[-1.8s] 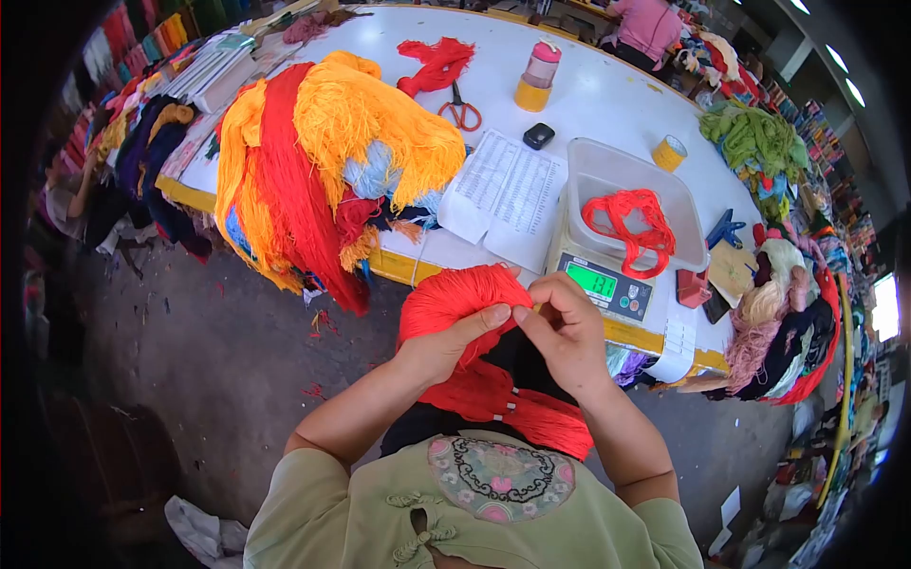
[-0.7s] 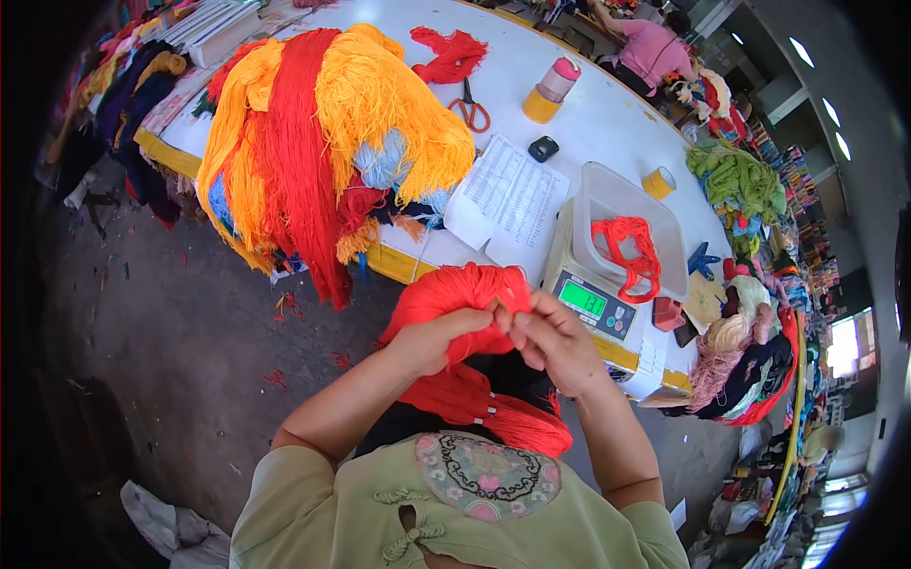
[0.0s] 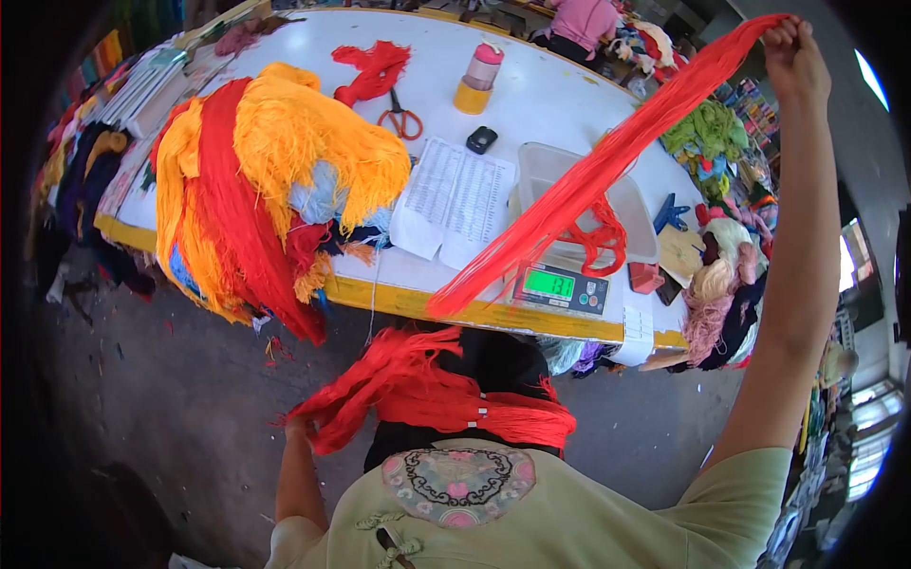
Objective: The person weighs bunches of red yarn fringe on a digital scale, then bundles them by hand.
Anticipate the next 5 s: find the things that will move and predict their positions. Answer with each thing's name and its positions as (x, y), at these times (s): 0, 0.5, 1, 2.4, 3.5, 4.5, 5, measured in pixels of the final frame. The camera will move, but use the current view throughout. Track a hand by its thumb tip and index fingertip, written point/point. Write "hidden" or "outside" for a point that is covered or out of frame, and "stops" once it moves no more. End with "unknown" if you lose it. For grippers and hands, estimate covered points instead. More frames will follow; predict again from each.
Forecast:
large red yarn hank: (349, 395) (263, 410) (376, 404) (534, 369) (592, 403) (565, 386) (558, 382)
red yarn bunch: (612, 159) (581, 223) (589, 228) (637, 373) (637, 434) (631, 409) (627, 405)
left hand: (309, 412)/(309, 411) (226, 396)/(253, 360) (340, 483)/(390, 455) (582, 368)/(587, 356) (626, 433)/(631, 399) (602, 398)/(606, 367) (598, 390)/(599, 357)
right hand: (798, 19)/(786, 14) (616, 268)/(618, 252) (611, 296)/(621, 269) (609, 375)/(600, 381) (607, 424)/(609, 417) (633, 338)/(638, 324) (640, 334)/(644, 330)

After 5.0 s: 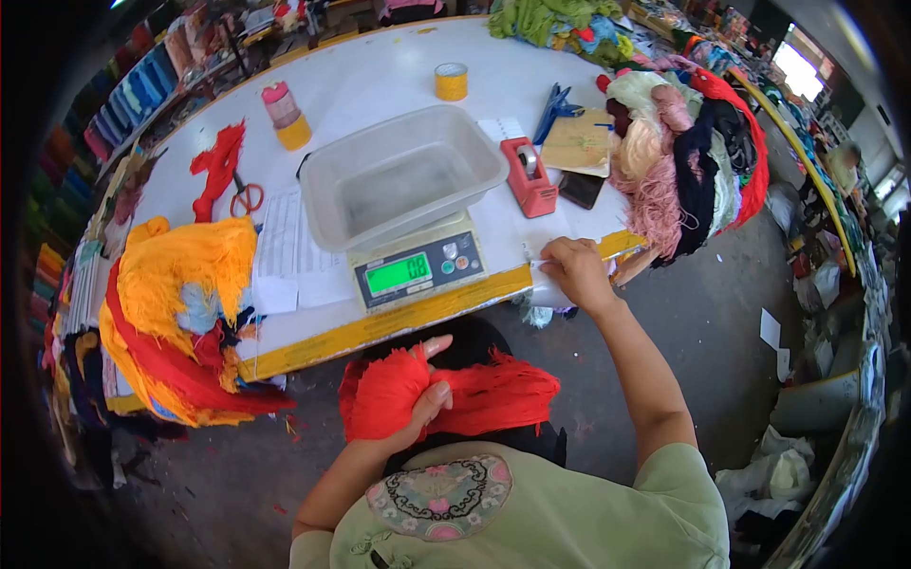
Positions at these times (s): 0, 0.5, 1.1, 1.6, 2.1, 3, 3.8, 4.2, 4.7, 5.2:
large red yarn hank: (384, 395) (377, 394) (359, 403) (356, 414) (285, 410) (230, 434) (273, 394) (229, 429) (202, 449) (206, 404)
red yarn bunch: (487, 394) (452, 411) (436, 413) (432, 399) (396, 415) (321, 470) (321, 470) hidden hidden hidden
red yarn bunch: hidden hidden hidden hidden hidden hidden hidden (452, 367) (558, 361) (470, 200)
small white label: (541, 259) (440, 361) (430, 401) (426, 389) (337, 424) hidden hidden hidden hidden hidden
left hand: (446, 386)/(444, 342) (439, 382)/(420, 321) (425, 398)/(416, 409) (417, 401)/(423, 396) (295, 413)/(334, 416) (261, 463)/(276, 357) (307, 396)/(329, 391) (119, 400)/(124, 403) (103, 442)/(103, 435) (244, 320)/(258, 311)
right hand: (548, 267)/(550, 260) (444, 362)/(445, 356) (429, 395)/(423, 380) (433, 391)/(430, 370) (502, 404)/(504, 396) (309, 439)/(291, 402) (323, 397)/(316, 400) (530, 339)/(538, 350) (648, 314)/(650, 323) unknown

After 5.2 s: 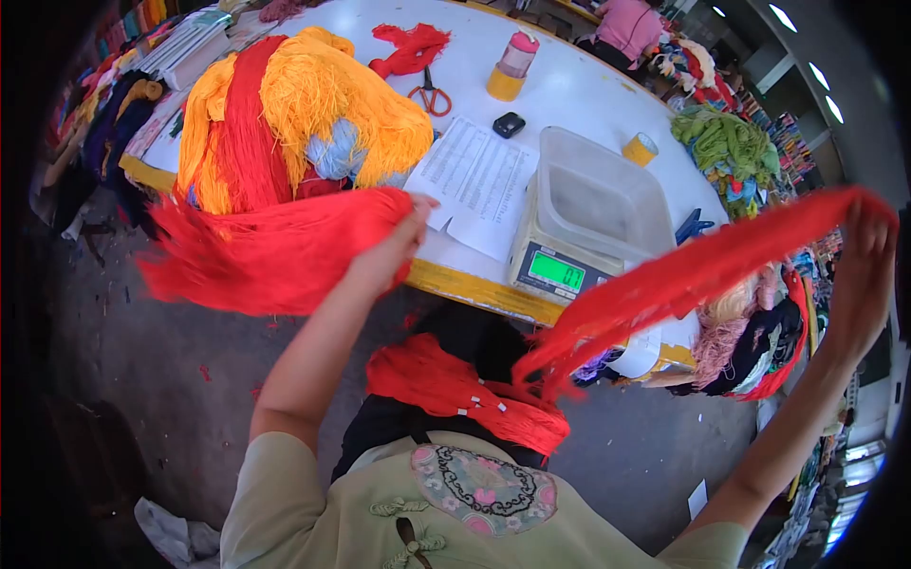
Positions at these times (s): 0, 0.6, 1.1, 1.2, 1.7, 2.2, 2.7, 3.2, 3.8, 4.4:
large red yarn hank: (292, 249) (379, 244) (378, 245) (377, 247) (447, 298) (511, 340) (513, 326) (471, 330) (557, 385) (537, 380)
red yarn bunch: (697, 277) (605, 200) (612, 209) (612, 209) (629, 241) (636, 257) (634, 255) (581, 410) (626, 414) (617, 410)
left hand: (423, 208)/(436, 209) (430, 221)/(431, 232) (432, 222)/(432, 227) (430, 223)/(430, 228) (493, 298)/(506, 299) (566, 336)/(578, 313) (562, 324)/(576, 328) (390, 241)/(467, 215) (587, 403)/(603, 369) (574, 402)/(585, 370)
right hand: (886, 248)/(881, 214) (646, 233)/(651, 231) (643, 307)/(661, 278) (631, 301)/(647, 269) (561, 336)/(570, 329) (562, 350)/(563, 337) (578, 345)/(565, 327) (598, 451)/(602, 446) (613, 403)/(611, 399) (661, 353)/(665, 347)

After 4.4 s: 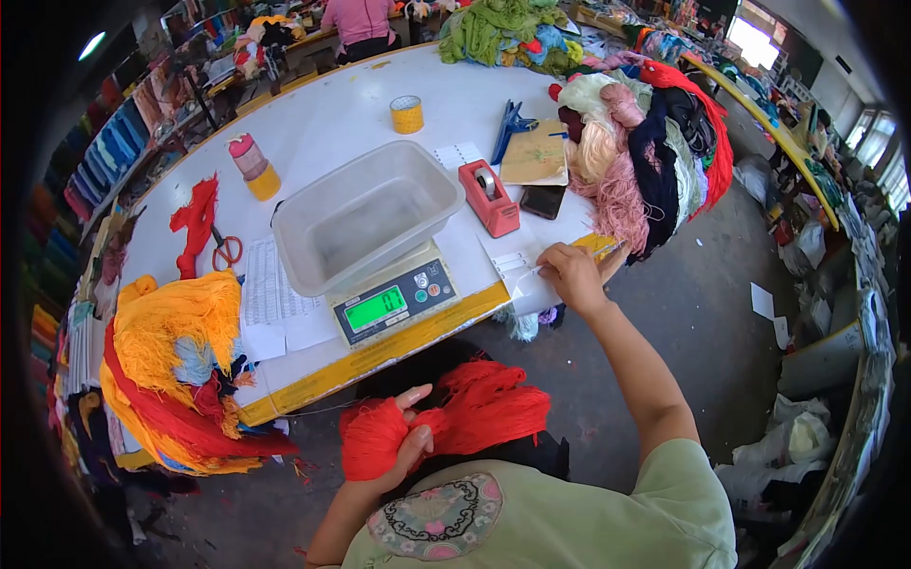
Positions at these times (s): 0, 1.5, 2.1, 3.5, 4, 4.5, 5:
large red yarn hank: (373, 437) (328, 443) (302, 443) (231, 457) (254, 444) (267, 453) (232, 484)
red yarn bunch: (477, 405) (372, 449) (372, 431) (330, 476) hidden hidden hidden
small white label: (532, 266) (386, 430) (350, 427) hidden hidden hidden hidden
left hand: (427, 428)/(424, 389) (375, 430)/(385, 455) (341, 427)/(351, 428) (237, 488)/(260, 414) (284, 432)/(279, 407) (280, 456)/(307, 442) (127, 473)/(128, 471)
right hand: (546, 275)/(545, 266) (399, 430)/(391, 420) (438, 432)/(424, 414) (281, 445)/(284, 437) (295, 423)/(295, 417) (312, 441)/(318, 440) (565, 319)/(577, 332)

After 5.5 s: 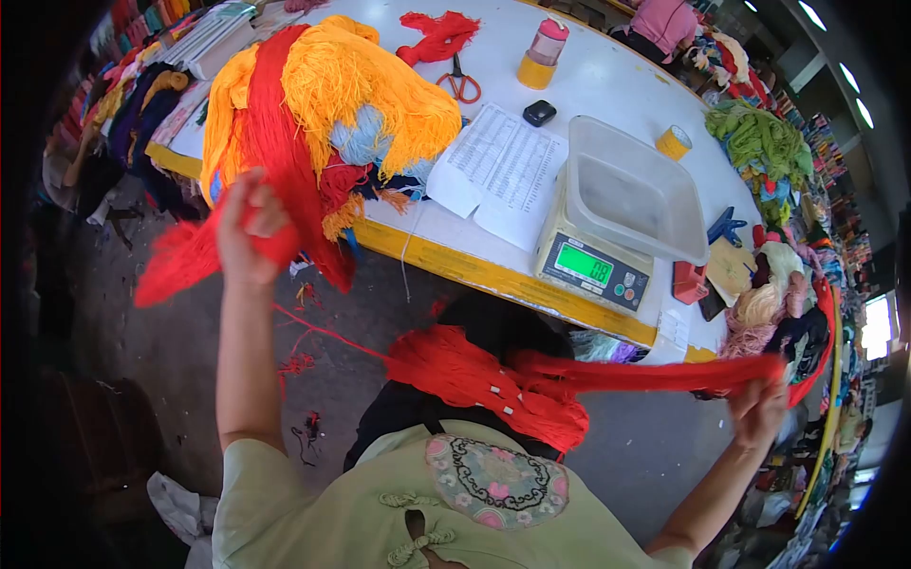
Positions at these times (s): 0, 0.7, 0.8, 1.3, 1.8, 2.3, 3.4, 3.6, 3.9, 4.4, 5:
large red yarn hank: (221, 249) (387, 223) (382, 222) (366, 243) (443, 331) (538, 336) (355, 270) (402, 302) (527, 354) (530, 360) (539, 359)
red yarn bunch: (655, 376) (699, 155) (642, 187) (634, 201) (634, 201) (622, 239) (754, 355) (756, 407) (591, 413) (601, 412) (610, 413)
left hand: (239, 180)/(257, 174) (428, 195)/(430, 210) (428, 195)/(430, 211) (398, 225)/(408, 233) (502, 342)/(510, 347) (593, 340)/(615, 303) (261, 182)/(290, 163) (335, 227)/(388, 197) (607, 397)/(635, 356) (584, 385)/(606, 319) (604, 378)/(595, 294)
right hand: (775, 390)/(767, 359) (818, 69)/(797, 62) (698, 158)/(699, 164) (654, 319)/(669, 288) (640, 286)/(653, 260) (579, 341)/(582, 325) (826, 477)/(827, 466) (744, 436)/(744, 424) (604, 412)/(590, 419) (672, 337)/(678, 325) (667, 337)/(674, 328)

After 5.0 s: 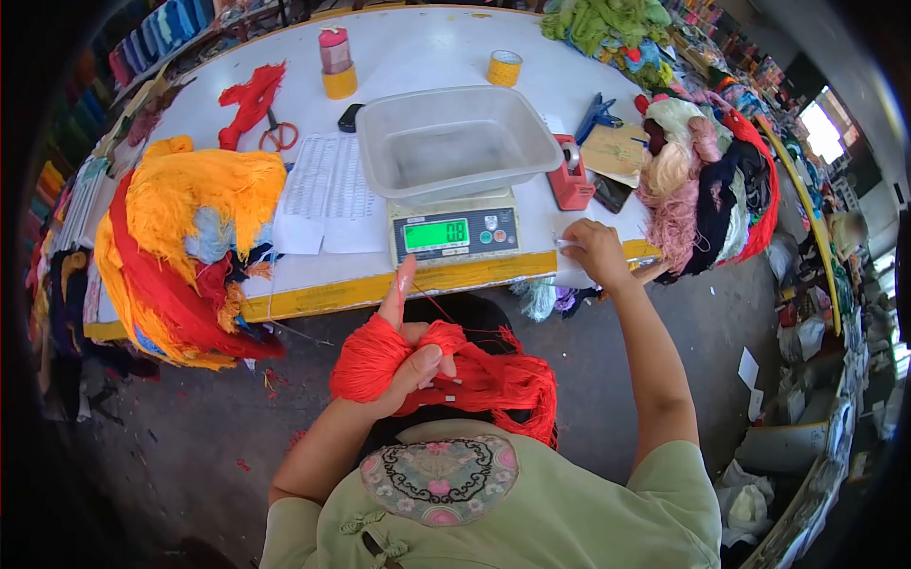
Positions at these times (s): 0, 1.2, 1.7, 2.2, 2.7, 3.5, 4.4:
large red yarn hank: (370, 358) (350, 362) (339, 379) (318, 357) (198, 383) (242, 329) (217, 353)
red yarn bunch: (491, 373) (451, 387) (440, 347) (434, 347) (486, 377) (377, 410) hidden
small white label: (565, 243) (437, 356) (423, 345) (394, 342) hidden hidden hidden
left hand: (441, 348)/(408, 268) (428, 350)/(421, 356) (415, 358)/(419, 347) (381, 340)/(389, 338) (164, 347)/(180, 358) (286, 356)/(297, 280) (91, 310)/(93, 308)
right hand: (569, 253)/(572, 240) (426, 346)/(423, 317) (433, 346)/(436, 317) (467, 367)/(457, 337) (581, 384)/(587, 381) (309, 332)/(309, 318) (581, 302)/(587, 321)

